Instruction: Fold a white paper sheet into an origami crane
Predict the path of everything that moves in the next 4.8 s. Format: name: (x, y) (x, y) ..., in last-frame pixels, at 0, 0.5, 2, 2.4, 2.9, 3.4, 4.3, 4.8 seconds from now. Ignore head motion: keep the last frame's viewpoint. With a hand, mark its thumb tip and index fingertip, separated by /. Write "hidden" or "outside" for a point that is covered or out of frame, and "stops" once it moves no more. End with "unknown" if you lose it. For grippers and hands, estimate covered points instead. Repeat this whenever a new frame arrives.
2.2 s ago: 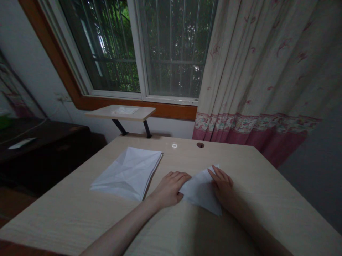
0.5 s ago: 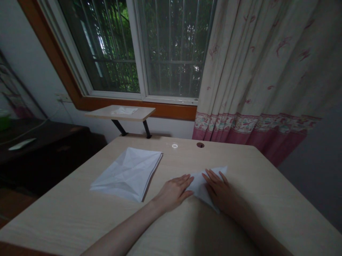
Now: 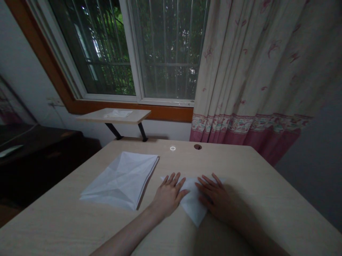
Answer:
white paper sheet: (194, 196) (193, 195) (186, 188) (186, 188) (188, 188) (190, 189) stops
left hand: (187, 192)/(186, 179) (186, 194)/(191, 181) (178, 185)/(183, 177) (179, 186)/(183, 177) (185, 192)/(185, 180) (187, 195)/(188, 180) stops
right hand: (201, 197)/(194, 185) (202, 197)/(196, 182) (216, 176)/(214, 177) (217, 174)/(214, 175) (215, 178)/(208, 172) (202, 195)/(197, 180) (201, 195)/(198, 179) (203, 200)/(197, 180)

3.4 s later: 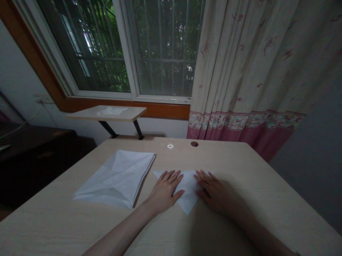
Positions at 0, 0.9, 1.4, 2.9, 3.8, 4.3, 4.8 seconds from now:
white paper sheet: (187, 186) (187, 186) (187, 186) (189, 187) (191, 180) (191, 177) (191, 176)
left hand: (184, 191)/(185, 176) (184, 192)/(183, 175) (184, 191)/(181, 173) (173, 177)/(173, 164) (186, 196)/(190, 182) (179, 184)/(188, 181) (189, 206)/(192, 189)
right hand: (199, 191)/(193, 177) (198, 191)/(195, 175) (199, 195)/(194, 176) (208, 178)/(204, 175) (209, 176)/(203, 169) (206, 185)/(196, 181) (202, 188)/(194, 181)

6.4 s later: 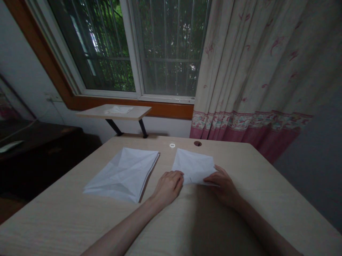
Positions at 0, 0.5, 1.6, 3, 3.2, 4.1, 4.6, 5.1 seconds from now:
white paper sheet: (194, 168) (194, 168) (192, 173) (189, 178) (189, 178) (188, 177) stops
left hand: (181, 179)/(184, 180) (181, 179)/(182, 181) (189, 194)/(188, 190) (194, 204)/(196, 188) (192, 203)/(196, 185) (193, 203)/(197, 188) (192, 201)/(196, 187) (192, 200)/(197, 188)
right hand: (210, 185)/(204, 181) (208, 179)/(209, 179) (207, 179)/(209, 171) (205, 183)/(199, 176) (205, 183)/(199, 176) (207, 181)/(201, 173) (205, 182)/(204, 184) (206, 182)/(204, 183)

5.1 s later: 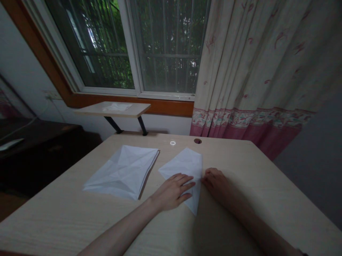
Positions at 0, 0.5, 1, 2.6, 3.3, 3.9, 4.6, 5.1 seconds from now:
white paper sheet: (186, 174) (187, 172) (187, 172) (186, 171) (187, 170) (189, 170) (191, 167) (190, 166)
left hand: (191, 197)/(197, 186) (190, 194)/(196, 185) (190, 194)/(195, 183) (187, 191)/(193, 182) (184, 185)/(194, 181) (186, 188)/(192, 187) (194, 205)/(194, 188) (190, 188)/(188, 183)

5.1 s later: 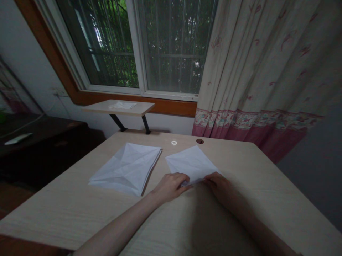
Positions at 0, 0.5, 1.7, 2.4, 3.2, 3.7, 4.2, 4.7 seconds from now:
white paper sheet: (192, 166) (190, 167) (189, 167) (190, 165) (197, 168) (198, 168) (201, 170) (202, 171)
left hand: (191, 187)/(189, 182) (185, 175)/(182, 174) (188, 185)/(195, 180) (192, 189)/(195, 182) (189, 185)/(191, 178) (188, 188)/(193, 180) (189, 186)/(191, 182) (188, 183)/(190, 180)
right hand: (207, 180)/(203, 182) (205, 182)/(202, 179) (207, 180)/(200, 172) (207, 181)/(200, 173) (206, 186)/(200, 183) (205, 185)/(197, 179) (202, 186)/(195, 175) (202, 187)/(195, 180)

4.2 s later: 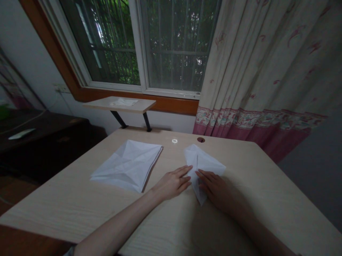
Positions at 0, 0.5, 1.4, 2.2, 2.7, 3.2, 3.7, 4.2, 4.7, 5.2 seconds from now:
left hand: (190, 183)/(192, 180) (188, 180)/(190, 178) (187, 175)/(183, 175) (189, 185)/(183, 182) (192, 194)/(183, 190) (196, 207)/(185, 199) (196, 212)/(186, 200) (197, 212)/(185, 199) (194, 190)/(191, 187) (188, 183)/(194, 184)

